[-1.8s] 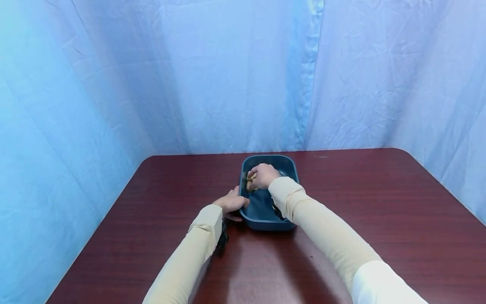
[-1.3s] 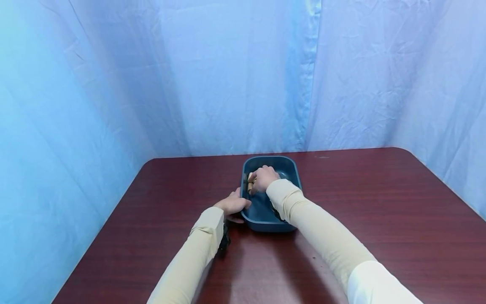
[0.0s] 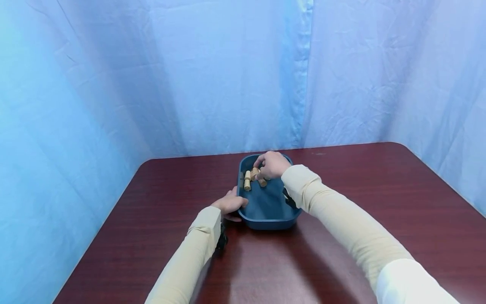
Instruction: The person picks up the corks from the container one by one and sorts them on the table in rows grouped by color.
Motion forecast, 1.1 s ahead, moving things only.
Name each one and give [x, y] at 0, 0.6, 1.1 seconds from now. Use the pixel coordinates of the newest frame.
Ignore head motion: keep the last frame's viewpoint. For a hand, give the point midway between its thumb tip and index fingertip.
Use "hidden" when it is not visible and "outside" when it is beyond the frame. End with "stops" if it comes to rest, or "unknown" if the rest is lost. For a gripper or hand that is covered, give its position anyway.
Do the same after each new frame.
tan cork stopper: [256, 171] [272, 163] [291, 160]
right hand: [259, 172] [275, 163] [295, 160]

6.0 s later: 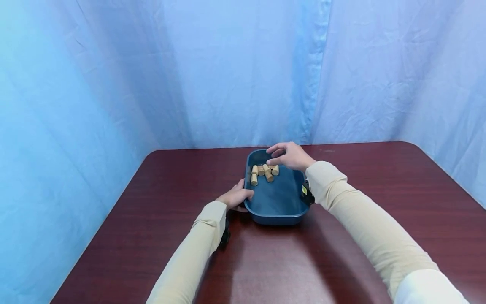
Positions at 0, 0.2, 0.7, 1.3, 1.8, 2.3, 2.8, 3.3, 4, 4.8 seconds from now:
tan cork stopper: [269, 177] [269, 177] [269, 177] [269, 177] [269, 176] [268, 177] [268, 179] [267, 176] [265, 165] [282, 155]
right hand: [271, 157] [266, 159] [265, 166] [266, 169] [272, 174] [272, 177] [271, 180] [269, 177] [269, 166] [285, 155]

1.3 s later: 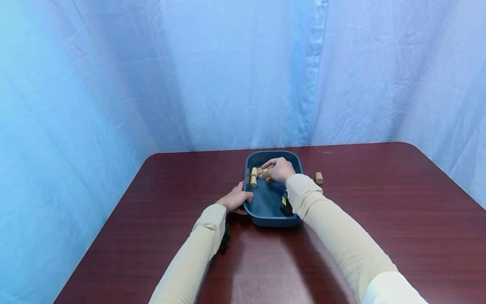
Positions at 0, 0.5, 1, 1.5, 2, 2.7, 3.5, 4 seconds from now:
tan cork stopper: [269, 180] [268, 178] [267, 179] [267, 180] [265, 177] [264, 167] [280, 156] [300, 159]
right hand: [265, 171] [271, 176] [271, 179] [270, 181] [268, 179] [268, 167] [283, 157] [302, 160]

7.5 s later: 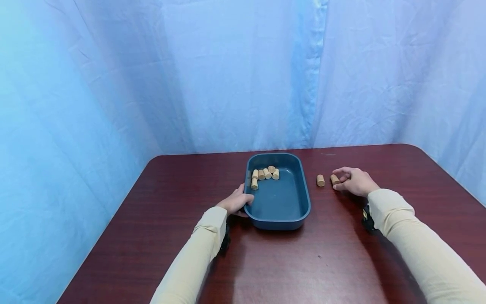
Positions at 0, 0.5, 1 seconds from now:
right hand: [337, 180] [337, 173] [330, 160]

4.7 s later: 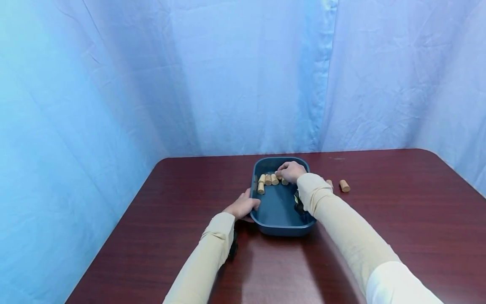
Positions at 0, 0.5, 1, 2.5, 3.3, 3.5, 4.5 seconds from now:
tan cork stopper: [279, 175] [280, 177] [281, 176] [280, 159] [294, 159] [300, 159] [336, 162]
right hand: [281, 172] [282, 173] [282, 175] [281, 160] [294, 158] [300, 158] [337, 163]

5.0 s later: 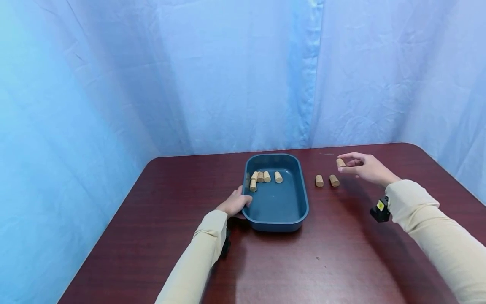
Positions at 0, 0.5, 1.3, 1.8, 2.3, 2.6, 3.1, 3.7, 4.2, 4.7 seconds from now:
tan cork stopper: [341, 163] [350, 170] [352, 178] stops
right hand: [341, 163] [350, 169] [354, 177] [353, 178] [353, 179] [354, 179] [353, 180] [355, 179] [350, 162] [337, 151]

